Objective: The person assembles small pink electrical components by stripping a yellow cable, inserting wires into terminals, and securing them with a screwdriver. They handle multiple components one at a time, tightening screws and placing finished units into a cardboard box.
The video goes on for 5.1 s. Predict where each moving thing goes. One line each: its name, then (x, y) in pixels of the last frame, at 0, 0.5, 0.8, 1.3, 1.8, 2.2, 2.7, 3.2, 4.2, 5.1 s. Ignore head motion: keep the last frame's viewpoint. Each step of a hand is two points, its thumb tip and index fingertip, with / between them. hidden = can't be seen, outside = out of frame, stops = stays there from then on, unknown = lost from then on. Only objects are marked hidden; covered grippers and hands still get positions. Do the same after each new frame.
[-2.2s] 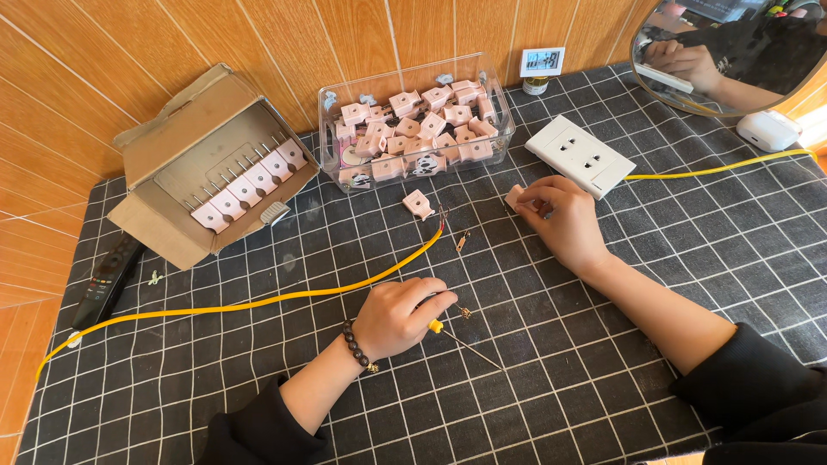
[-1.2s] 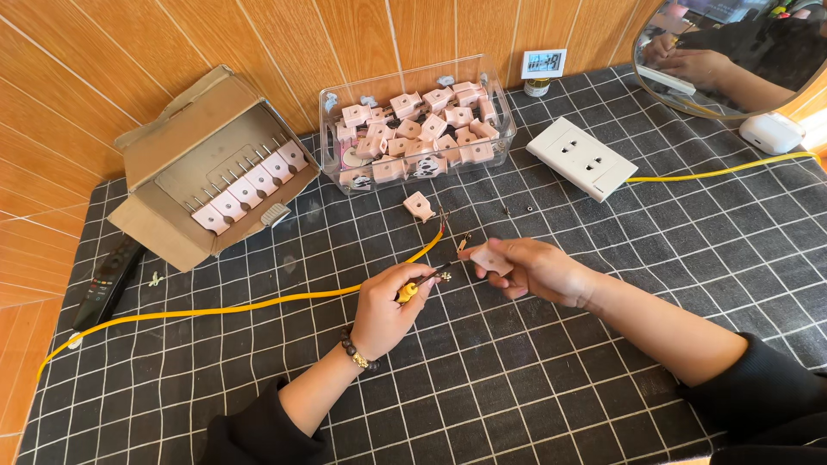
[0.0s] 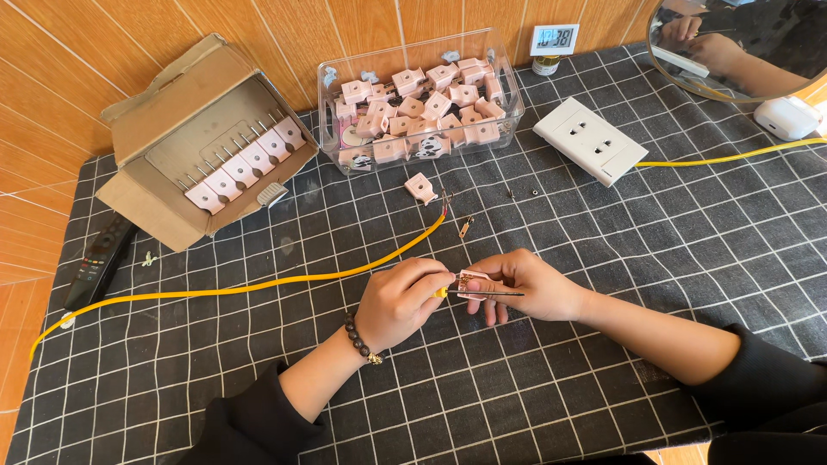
yellow and blue screwdriver: (451, 293) (432, 248) (436, 248) (445, 266) (438, 259) (442, 259) (441, 255) (439, 259) (437, 260) (433, 252)
pink plug base: (476, 284) (500, 221) (502, 219) (502, 222) (500, 222) (502, 225) (500, 227) stops
metal plug prong: (463, 278) (490, 210) (491, 209) (490, 211) stops
left hand: (443, 282)/(453, 280) (427, 258)/(430, 225) (433, 263)/(434, 227) (440, 274)/(440, 267) (429, 262)/(431, 258) (439, 270)/(440, 258) (435, 266)/(442, 259) (434, 267)/(439, 254) (432, 271)/(448, 263) (433, 256)/(434, 243)
right hand: (465, 289)/(453, 289) (500, 220)/(485, 215) (501, 220)/(491, 206) (494, 225)/(487, 204) (495, 229)/(489, 205) (499, 231)/(494, 209) (493, 234)/(492, 216) (494, 234)/(492, 218) (494, 234)/(491, 218) (497, 216)/(477, 223)

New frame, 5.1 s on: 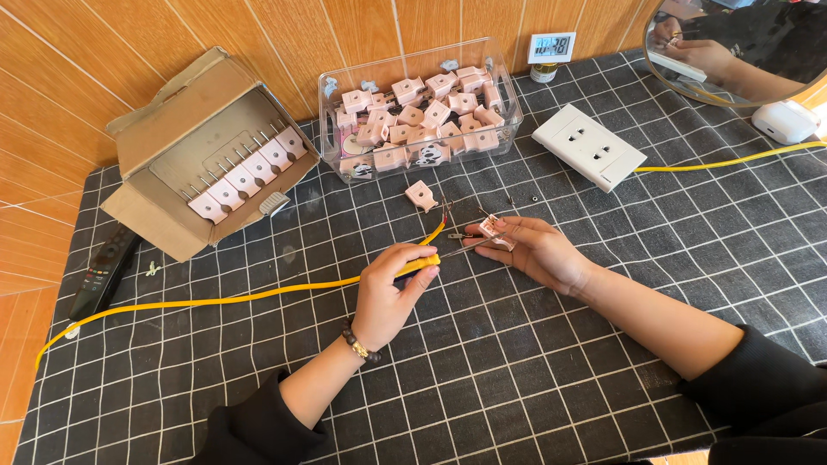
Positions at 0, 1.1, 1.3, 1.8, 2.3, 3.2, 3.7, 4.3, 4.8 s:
yellow and blue screwdriver: (434, 260) (424, 315) (430, 316) (451, 367) (441, 330) (419, 315) (417, 315) (420, 262) (431, 255)
pink plug base: (495, 232) (494, 253) (496, 249) (494, 240) (483, 253) (473, 278) (472, 284) (491, 242) (511, 222)
metal plug prong: (485, 217) (474, 234) (478, 227) (488, 223) (477, 237) (460, 262) hidden hidden (514, 203)
metal plug prong: (459, 236) (459, 236) (459, 236) (478, 331) (460, 283) (457, 278) (455, 280) (482, 237) (502, 204)
left hand: (434, 263)/(435, 250) (452, 290)/(454, 244) (441, 281)/(456, 257) (469, 320)/(475, 322) (451, 288)/(461, 271) (445, 276)/(454, 272) (451, 279)/(459, 276) (443, 271)/(442, 260) (429, 269)/(428, 249)
right hand: (498, 222)/(478, 230) (494, 242)/(481, 261) (495, 237)/(475, 253) (499, 228)/(477, 243) (481, 247)/(469, 258) (467, 284)/(457, 278) (467, 290)/(454, 284) (486, 241)/(478, 236) (505, 219)/(502, 213)

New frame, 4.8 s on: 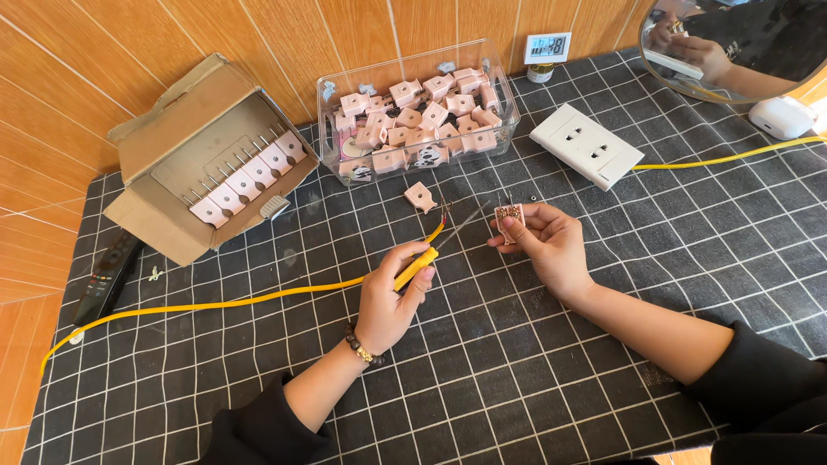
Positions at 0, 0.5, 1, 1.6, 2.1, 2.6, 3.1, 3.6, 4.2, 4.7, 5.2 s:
yellow and blue screwdriver: (430, 254) (439, 267) (445, 260) (441, 265) (438, 264) (438, 262) (437, 267) (438, 262) (434, 265) (377, 220) (404, 217)
pink plug base: (509, 221) (506, 223) (504, 226) (497, 232) (499, 230) (498, 231) (497, 232) (496, 233) (498, 232) (505, 223) (509, 221)
pink plug cover: (420, 196) (420, 196) (420, 196) (420, 196) (420, 196) (420, 196) (420, 196) (420, 196) (420, 196) (420, 196) (437, 203)
metal plug prong: (512, 201) (508, 205) (502, 210) (491, 216) (495, 215) (493, 214) (491, 217) (488, 219) (492, 218) (508, 202) (515, 199)
metal plug prong: (500, 203) (497, 207) (493, 212) (483, 218) (486, 216) (484, 216) (483, 218) (480, 220) (484, 220) (496, 205) (504, 199)
left hand: (428, 268)/(427, 248) (434, 274)/(438, 261) (432, 273)/(444, 264) (438, 275)/(438, 266) (435, 270)/(437, 266) (434, 270)/(437, 266) (433, 273)/(433, 256) (432, 272)/(440, 265) (430, 274)/(444, 267) (370, 243)/(369, 215) (386, 249)/(400, 217)
right hand: (503, 218)/(500, 211) (500, 226)/(500, 220) (500, 231)/(502, 220) (490, 239)/(493, 229) (491, 235)/(494, 227) (492, 236)/(494, 227) (490, 240)/(494, 231) (492, 243)/(493, 232) (492, 240)/(495, 231) (502, 221)/(499, 217) (508, 213)/(497, 214)

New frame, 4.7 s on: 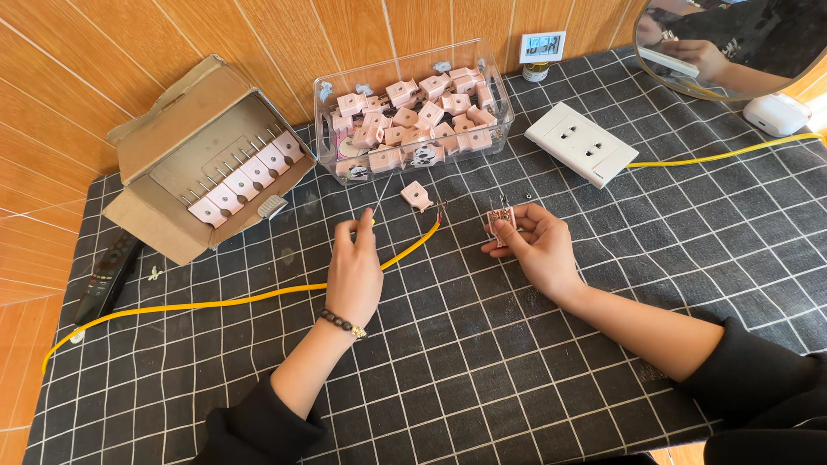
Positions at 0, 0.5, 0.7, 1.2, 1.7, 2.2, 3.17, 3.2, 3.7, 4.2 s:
yellow and blue screwdriver: (373, 221) (400, 218) (393, 222) (386, 229) (385, 238) stops
pink plug base: (501, 223) (505, 221) (502, 224) (498, 227) (489, 257) (484, 245) (466, 269) (466, 270) (467, 274) (468, 277)
pink plug cover: (416, 196) (433, 204) (434, 205) (472, 227) (466, 274) (467, 301) (455, 274) (455, 274) (460, 276) (461, 277)
metal plug prong: (504, 203) (510, 199) (507, 202) (503, 206) (489, 236) (489, 224) (462, 244) (462, 244) hidden hidden
metal plug prong: (492, 205) (500, 199) (495, 202) (491, 206) (479, 239) (477, 224) (450, 245) (450, 245) hidden hidden
left hand: (367, 244)/(365, 216) (382, 250)/(396, 218) (376, 254)/(389, 223) (375, 245)/(382, 221) (457, 304)/(465, 278) (467, 322)/(466, 291) (455, 292)/(463, 273) (455, 292)/(463, 273) (458, 296)/(467, 279) (463, 300)/(464, 280)
right hand: (498, 222)/(495, 217) (504, 213)/(493, 214) (499, 217)/(489, 218) (495, 221)/(485, 221) (486, 253)/(476, 254) (482, 240)/(474, 240) (476, 259)/(453, 252) (476, 258)/(452, 251) (471, 265)/(450, 260) (463, 287)/(450, 267)

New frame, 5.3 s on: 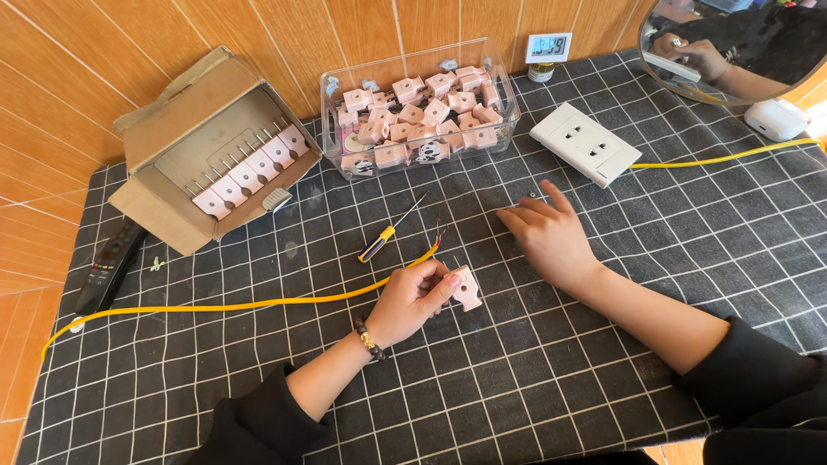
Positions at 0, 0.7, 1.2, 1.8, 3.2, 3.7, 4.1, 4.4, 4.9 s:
yellow and blue screwdriver: (390, 231) (390, 231) (390, 231) (390, 231) (390, 231) (390, 231) (390, 231) (389, 229) (435, 250)
pink plug base: (465, 289) (465, 285) (464, 284) (469, 287) (476, 301) (467, 291) (465, 279) (505, 210) (507, 202)
pink plug cover: (465, 287) (464, 284) (464, 285) (467, 287) (477, 300) (468, 290) (465, 278) (505, 209) (507, 201)
left hand: (456, 281)/(453, 290) (454, 274)/(452, 285) (454, 271)/(453, 283) (459, 277)/(457, 288) (464, 291)/(459, 299) (454, 281)/(449, 292) (455, 275)/(446, 283) (381, 242)/(376, 218) (435, 261)/(433, 245)
right hand: (516, 221)/(505, 217) (471, 276)/(467, 276) (466, 283)/(462, 277) (465, 290)/(460, 264) (490, 248)/(483, 251) (475, 281)/(463, 285) (467, 300)/(459, 279) (498, 225)/(498, 212) (502, 216)/(506, 204)

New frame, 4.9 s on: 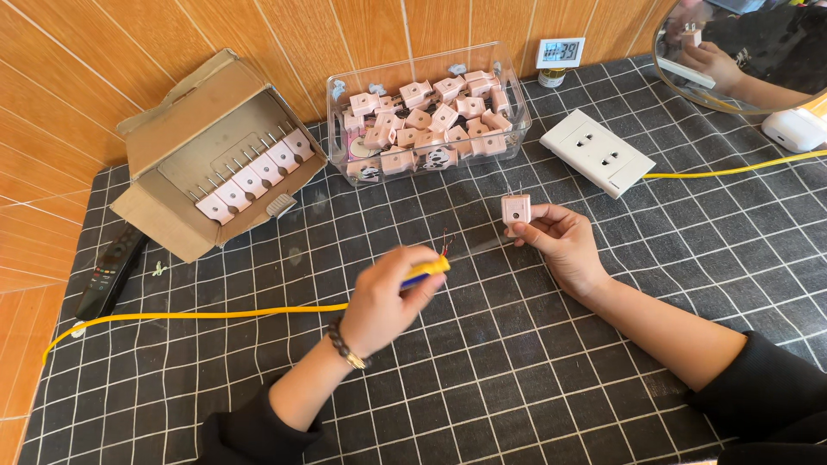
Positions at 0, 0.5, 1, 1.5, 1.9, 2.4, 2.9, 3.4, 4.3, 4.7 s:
pink plug base: (516, 213) (510, 222) (502, 226) (501, 229) (498, 233) (501, 231) (502, 229) (501, 229) (512, 227) (522, 232)
pink plug cover: (516, 212) (510, 220) (503, 226) (503, 228) (499, 232) (502, 230) (503, 228) (502, 227) (513, 227) (524, 231)
metal plug prong: hidden hidden (489, 205) (489, 209) (483, 214) (487, 212) (488, 210) (487, 209) (497, 206) (507, 205)
metal plug prong: hidden hidden (498, 204) (496, 207) (491, 212) (494, 210) (495, 208) (495, 208) (504, 204) (515, 204)
left hand: (442, 275)/(439, 259) (441, 279)/(440, 264) (446, 278)/(456, 273) (450, 278)/(459, 270) (451, 284)/(443, 268) (455, 287)/(461, 279) (438, 277)/(436, 263) (451, 280)/(460, 278) (428, 262)/(443, 254) (450, 293)/(461, 266)
right hand: (511, 227)/(514, 215) (505, 237)/(509, 222) (498, 244)/(507, 227) (498, 246)/(509, 231) (496, 250)/(507, 236) (500, 247)/(510, 234) (501, 246)/(511, 232) (501, 246)/(512, 232) (506, 242)/(522, 228) (519, 245)/(531, 236)

